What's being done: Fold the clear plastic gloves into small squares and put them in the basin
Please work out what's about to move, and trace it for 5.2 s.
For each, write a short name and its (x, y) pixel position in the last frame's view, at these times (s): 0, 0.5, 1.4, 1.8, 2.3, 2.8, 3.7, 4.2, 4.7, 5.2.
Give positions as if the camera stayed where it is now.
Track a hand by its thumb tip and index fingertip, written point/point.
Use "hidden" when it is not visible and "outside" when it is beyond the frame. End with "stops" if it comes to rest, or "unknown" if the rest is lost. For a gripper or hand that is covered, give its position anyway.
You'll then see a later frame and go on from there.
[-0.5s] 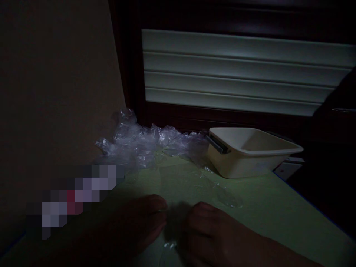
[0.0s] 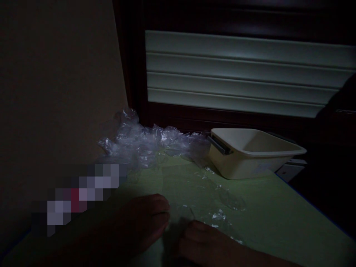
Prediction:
clear plastic glove: (186, 208) (186, 208) (186, 207) (182, 206) (180, 209) (187, 215) (184, 214) (186, 211) (186, 214) (185, 217)
right hand: outside/(174, 264) (177, 262)/(179, 266) (200, 230)/(193, 239) (186, 231)/(181, 235) (186, 227)/(175, 225) (194, 203)/(184, 205) (194, 227)/(184, 227) outside (195, 236)/(193, 246) (190, 212)/(183, 194)

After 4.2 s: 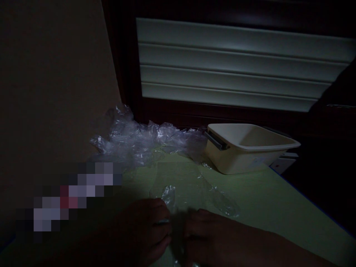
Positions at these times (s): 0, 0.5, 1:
left hand: (169, 233)/(168, 242) (172, 237)/(166, 246) (172, 243)/(169, 248)
right hand: outside (192, 233)/(190, 243) (187, 209)/(180, 191)

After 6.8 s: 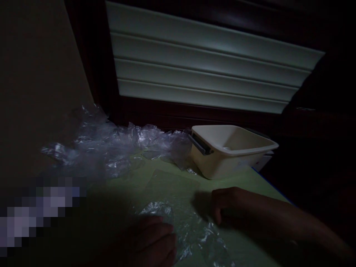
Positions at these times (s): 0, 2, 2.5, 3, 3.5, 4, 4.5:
clear plastic glove: (178, 219) (181, 214) (180, 215) (173, 224) (174, 228) stops
left hand: (178, 257)/(185, 255) (186, 241)/(186, 240) (181, 246)/(186, 237) (142, 214)/(143, 224) (141, 222)/(141, 235) (140, 203)/(147, 207) (143, 199)/(145, 184)
right hand: (220, 221)/(217, 231) (199, 219)/(197, 230) (205, 212)/(199, 213) (198, 206)/(192, 208) (198, 191)/(193, 190) (190, 188)/(187, 185) (192, 186)/(193, 183)

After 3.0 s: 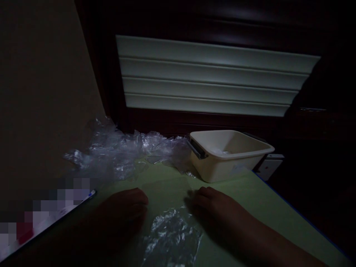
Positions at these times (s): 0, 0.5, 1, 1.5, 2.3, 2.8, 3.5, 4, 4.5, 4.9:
clear plastic glove: (171, 222) (172, 226) (173, 227) (170, 225) (170, 224) (169, 225) (169, 231) (170, 233) stops
left hand: (143, 211)/(144, 221) (142, 218)/(143, 230) (142, 202)/(148, 206) (145, 200)/(148, 186) (142, 197)/(148, 189) (144, 198)/(144, 202) (139, 198)/(142, 201) (138, 200)/(145, 208) (139, 202)/(144, 207) (139, 206)/(149, 213)
right hand: (195, 207)/(191, 210) (195, 194)/(191, 193) (188, 190)/(186, 187) (188, 187)/(189, 185) (187, 194)/(191, 192) (188, 192)/(194, 193) (189, 192)/(193, 195) (196, 194)/(191, 197) (199, 196)/(184, 194) (194, 206)/(181, 209)

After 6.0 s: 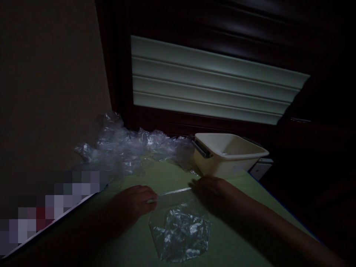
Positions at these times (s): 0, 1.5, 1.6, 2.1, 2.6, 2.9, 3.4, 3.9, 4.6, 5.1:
clear plastic glove: (180, 225) (174, 215) (175, 215) (174, 215) (174, 219) (173, 220) (172, 218) (169, 217) stops
left hand: (152, 202)/(157, 208) (152, 195)/(153, 199) (153, 199)/(153, 199) (151, 198)/(151, 199) (150, 200)/(154, 200) (148, 200)/(154, 206) (148, 202)/(152, 209) (147, 200)/(150, 206) unknown
right hand: (200, 191)/(191, 190) (191, 196)/(197, 196) (190, 196)/(197, 195) (192, 196)/(194, 192) (194, 196)/(195, 195) (198, 201)/(194, 198) (201, 205)/(184, 192) (185, 259)/(170, 216) (182, 245)/(168, 209) (165, 258)/(159, 205)

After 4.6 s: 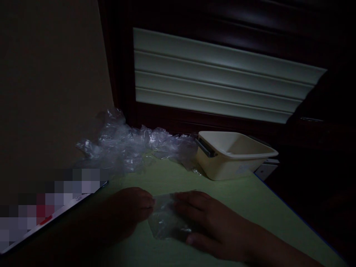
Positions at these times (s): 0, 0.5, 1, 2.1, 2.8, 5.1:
clear plastic glove: (170, 216) (170, 215) (172, 213) (172, 204) (173, 207) (176, 204)
right hand: (183, 247)/(169, 209) (165, 260)/(160, 203) (194, 201)/(184, 189) (188, 206)/(184, 184) (192, 201)/(187, 196) (174, 263)/(167, 207)

